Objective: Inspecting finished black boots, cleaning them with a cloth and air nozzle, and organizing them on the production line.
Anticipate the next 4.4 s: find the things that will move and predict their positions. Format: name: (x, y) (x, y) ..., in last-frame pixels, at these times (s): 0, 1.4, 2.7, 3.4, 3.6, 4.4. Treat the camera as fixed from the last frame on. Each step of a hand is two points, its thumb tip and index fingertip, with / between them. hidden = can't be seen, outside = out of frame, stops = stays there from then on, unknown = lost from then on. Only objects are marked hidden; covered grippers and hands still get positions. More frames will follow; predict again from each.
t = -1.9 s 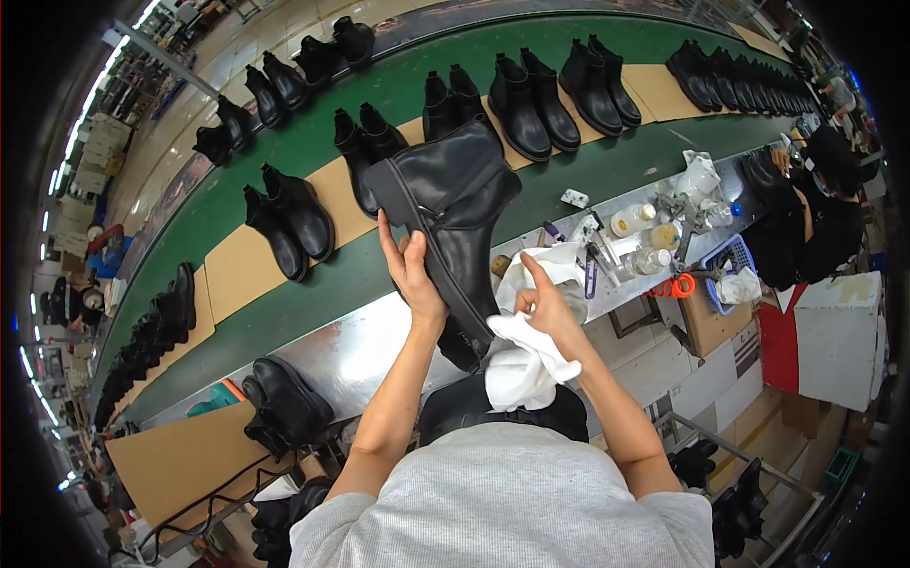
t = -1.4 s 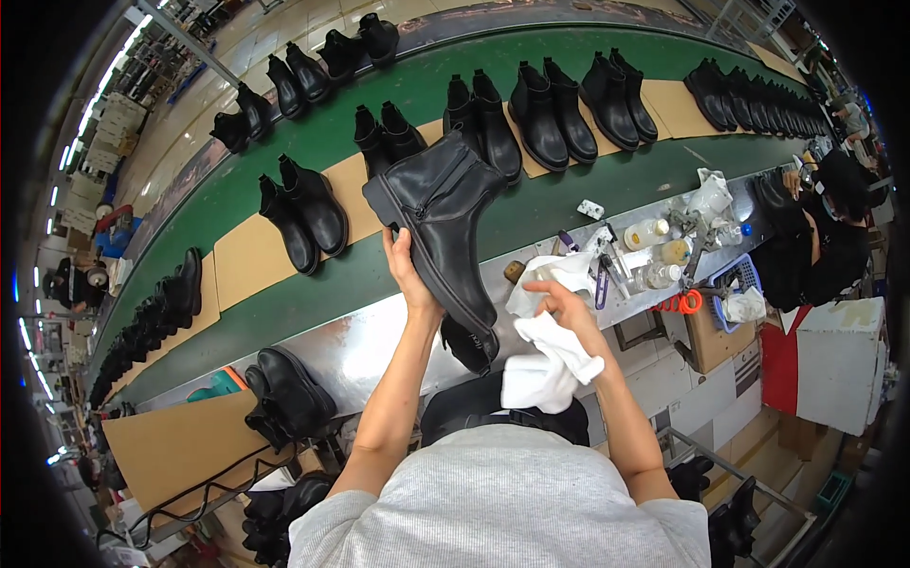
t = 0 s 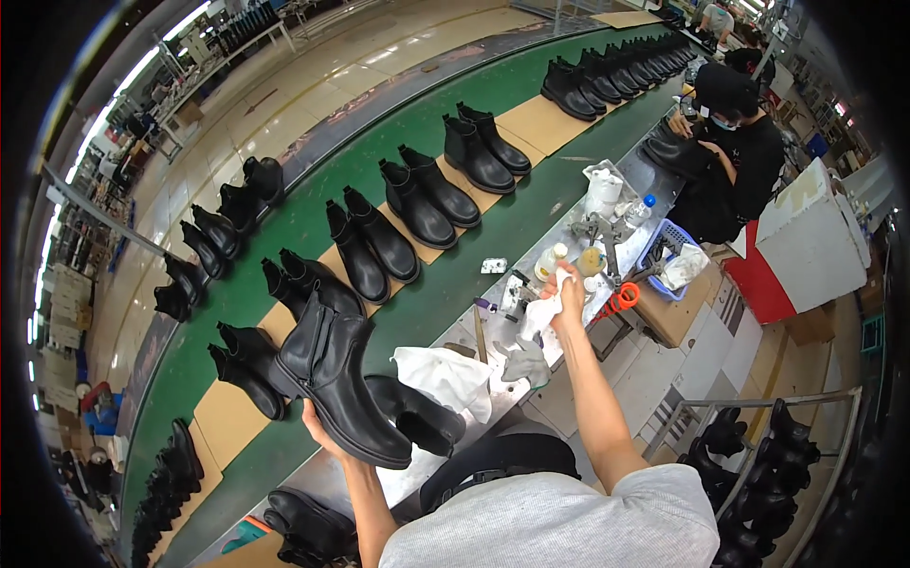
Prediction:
black ankle boot: (336, 381) (316, 407) (283, 416) (336, 460) stops
black ankle boot: (419, 412) (419, 412) (419, 412) (402, 409) (403, 413) (425, 366)
small white cloth: (545, 308) (571, 275) (488, 397) (512, 344) stops
left hand: (307, 402)/(326, 371) (299, 432)/(289, 423) (273, 443)/(263, 436) (347, 502)/(330, 473) outside (373, 514)/(336, 494)
right hand: (559, 276)/(556, 266) (557, 253)/(546, 256) (456, 393)/(460, 382) (426, 446)/(411, 392) (427, 443)/(411, 389) (453, 378)/(437, 373)

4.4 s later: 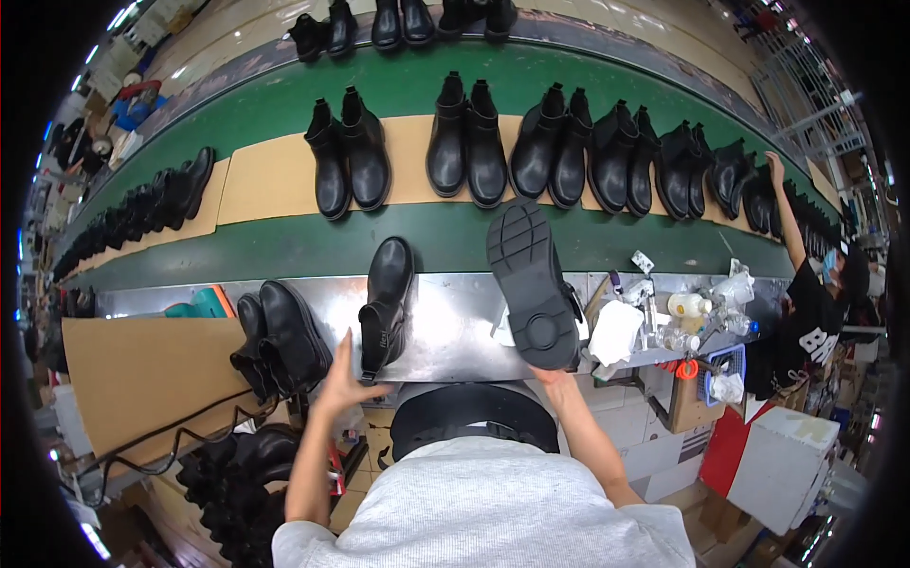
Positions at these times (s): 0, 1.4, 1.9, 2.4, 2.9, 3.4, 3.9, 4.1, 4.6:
black ankle boot: (385, 305) (285, 260) (205, 170) stops
black ankle boot: (533, 284) (333, 280) (231, 173) (223, 172) stops
black Chelsea boot: (365, 151) (365, 151) (365, 151) (358, 153) (359, 244) (404, 310) (416, 275) (413, 251) (409, 270)
black Chelsea boot: (328, 162) (328, 162) (328, 162) (322, 152) (409, 219) (449, 302) (473, 271) (445, 279) (470, 268)
left hand: (373, 377)/(352, 332) (283, 303)/(279, 304) (210, 186)/(200, 192) (356, 125)/(340, 125) (411, 286)/(408, 279) (360, 301)/(390, 317) (367, 269)/(408, 278) (419, 273)/(454, 279) (382, 250)/(410, 236)
right hand: (554, 316)/(542, 299) (446, 312)/(445, 291) (493, 324)/(499, 310) (530, 303)/(553, 306) (513, 253)/(507, 237) (471, 283)/(471, 292) (515, 262)/(480, 280) (518, 246)/(481, 268) (506, 259)/(491, 239)

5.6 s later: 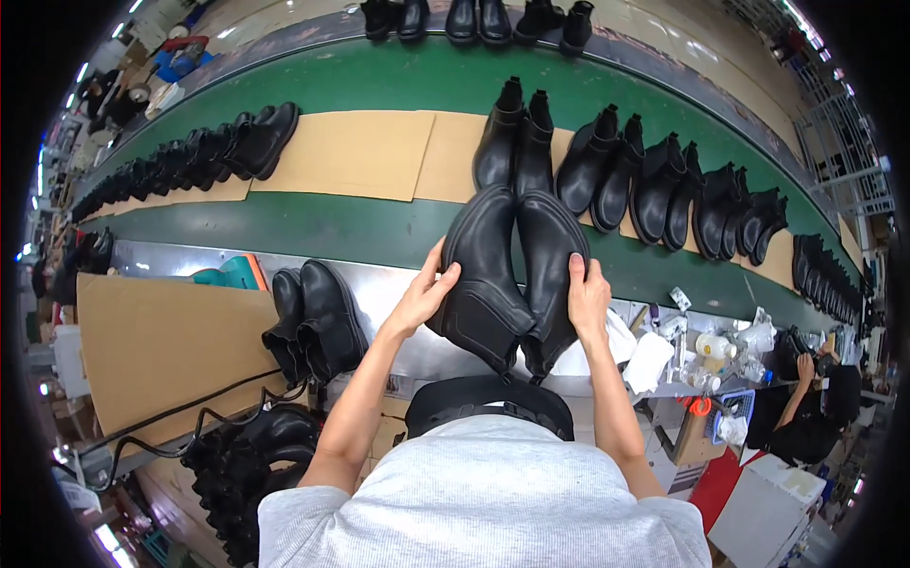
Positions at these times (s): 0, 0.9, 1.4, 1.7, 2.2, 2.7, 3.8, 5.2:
black Chelsea boot: (482, 280) (476, 224) (473, 225) (474, 227) (473, 248) (460, 316) (449, 320) (400, 249)
black Chelsea boot: (550, 281) (532, 228) (525, 228) (525, 231) (525, 252) (509, 317) (545, 325) (442, 281)
left hand: (460, 271)/(445, 237) (439, 225)/(478, 232) (437, 237)/(477, 245) (437, 239)/(477, 247) (443, 254)/(479, 257) (472, 290)/(427, 268) (454, 247)/(476, 231) (397, 284)/(386, 287)
right hand: (574, 256)/(577, 273) (565, 237)/(531, 239) (556, 239)/(532, 252) (555, 242)/(532, 256) (554, 258)/(529, 265) (502, 295)/(540, 270) (552, 267)/(525, 238) (505, 324)/(515, 304)

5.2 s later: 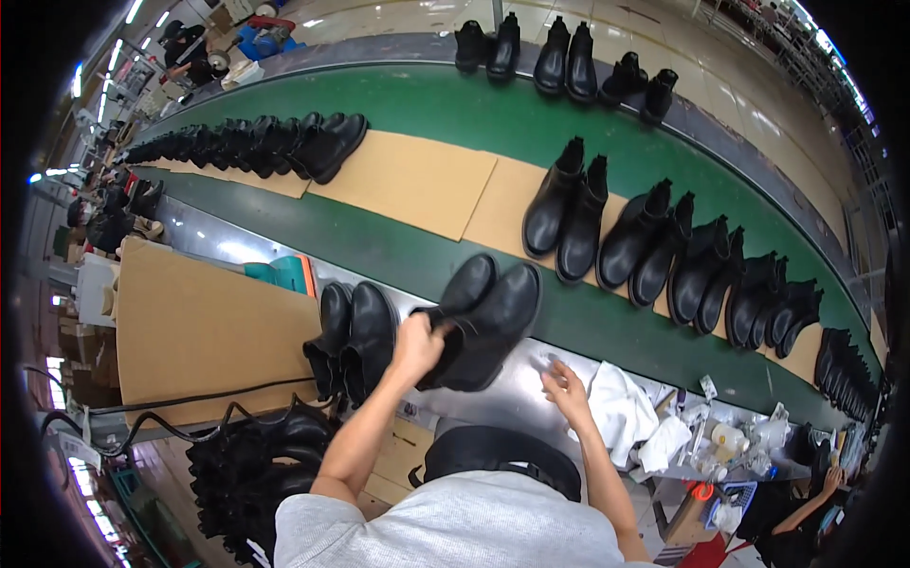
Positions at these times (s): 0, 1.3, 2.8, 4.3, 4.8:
black Chelsea boot: (461, 291) (361, 150) stops
black Chelsea boot: (493, 329) (384, 156) stops
black Chelsea boot: (582, 222) (573, 255) (486, 324) (528, 342) (539, 278)
black Chelsea boot: (552, 200) (564, 196) (530, 359) (594, 356) (590, 299)
left hand: (451, 323)/(438, 323) (567, 224)/(565, 224) (481, 323)/(509, 338) (500, 314)/(504, 299) (511, 284)/(524, 300)
right hand: (542, 380)/(554, 362) (555, 400)/(566, 377) (592, 348)/(567, 351) (632, 332)/(620, 339) (615, 310)/(586, 309)

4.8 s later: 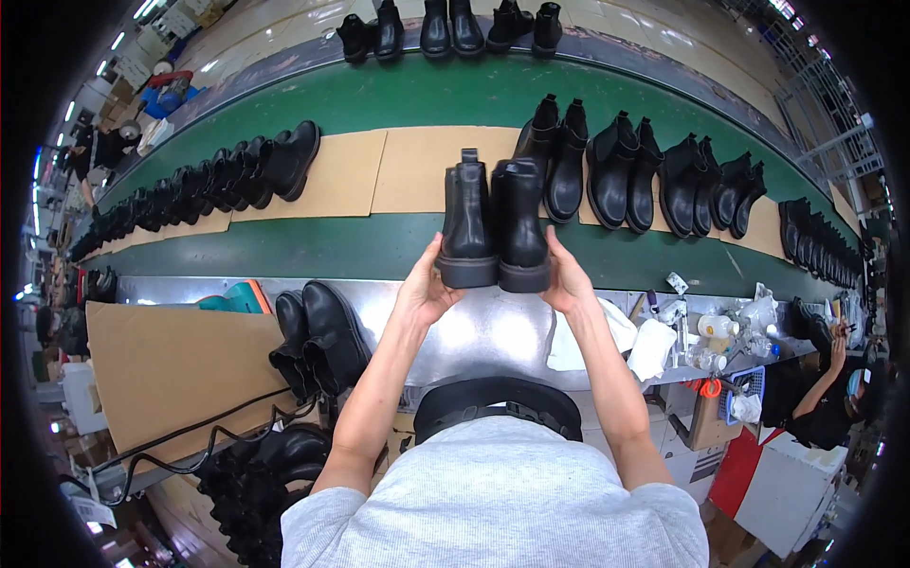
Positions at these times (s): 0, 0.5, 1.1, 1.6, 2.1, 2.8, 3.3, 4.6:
black Chelsea boot: (466, 224) (464, 253) (454, 315) (432, 325) (439, 321) (423, 325) (412, 311) (324, 149)
black Chelsea boot: (520, 227) (514, 250) (511, 310) (543, 321) (546, 318) (546, 317) (501, 314) (361, 157)
left hand: (439, 237)/(459, 250) (436, 262)/(456, 270) (459, 292)/(413, 274) (430, 271)/(444, 262) (428, 262)/(463, 251) (394, 270)/(443, 262) (423, 273)/(392, 254) (339, 158)/(322, 158)
right hand: (551, 232)/(523, 241) (536, 249)/(517, 261) (490, 292)/(533, 263) (536, 278)/(515, 276) (548, 271)/(522, 263) (546, 268)/(518, 268) (495, 280)/(506, 270) (527, 242)/(540, 209)

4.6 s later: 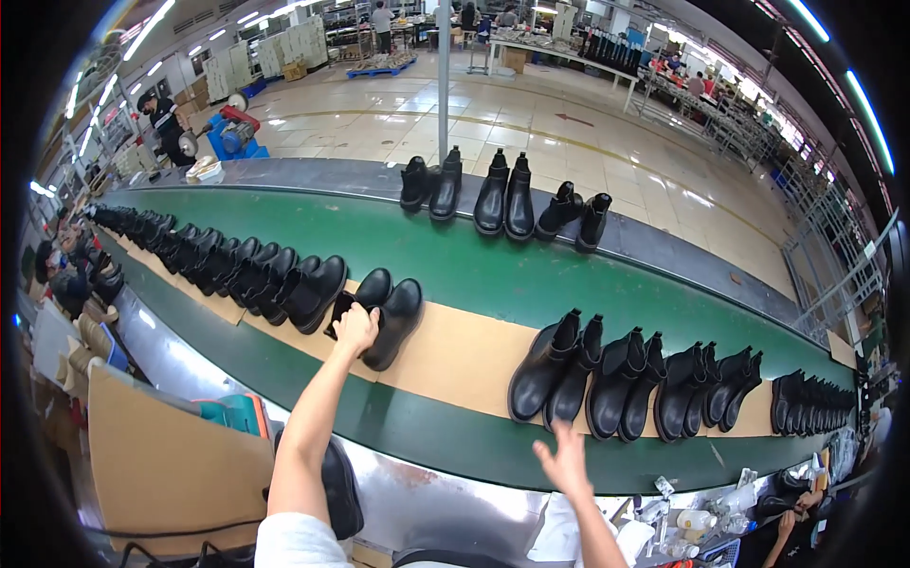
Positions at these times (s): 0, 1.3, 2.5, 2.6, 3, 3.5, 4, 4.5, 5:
large white cloth: (563, 530) (563, 530) (563, 530) (563, 530) (563, 530) (563, 530) (563, 530) (563, 530) (570, 503)
black Chelsea boot: (574, 375) (443, 497) (439, 482) (441, 451) (446, 441) (432, 436) (409, 497) (428, 553) hidden
black Chelsea boot: (542, 368) (488, 510) (486, 474) (468, 478) (472, 488) (470, 491) (490, 513) (496, 557) (511, 507)
left hand: (373, 317)/(356, 309) (397, 472)/(418, 486) (427, 462)/(452, 467) (468, 506)/(471, 486) (457, 506)/(456, 490) (439, 493)/(437, 486) (397, 486)/(396, 491) (461, 553)/(505, 515) (480, 488)/(494, 485)
right hand: (535, 448)/(553, 419) (519, 495)/(511, 505) (496, 482)/(494, 469) (509, 482)/(503, 468) (514, 496)/(508, 477) (498, 505)/(506, 475) (512, 512)/(515, 484) (525, 533)/(514, 505) (593, 517)/(597, 513)

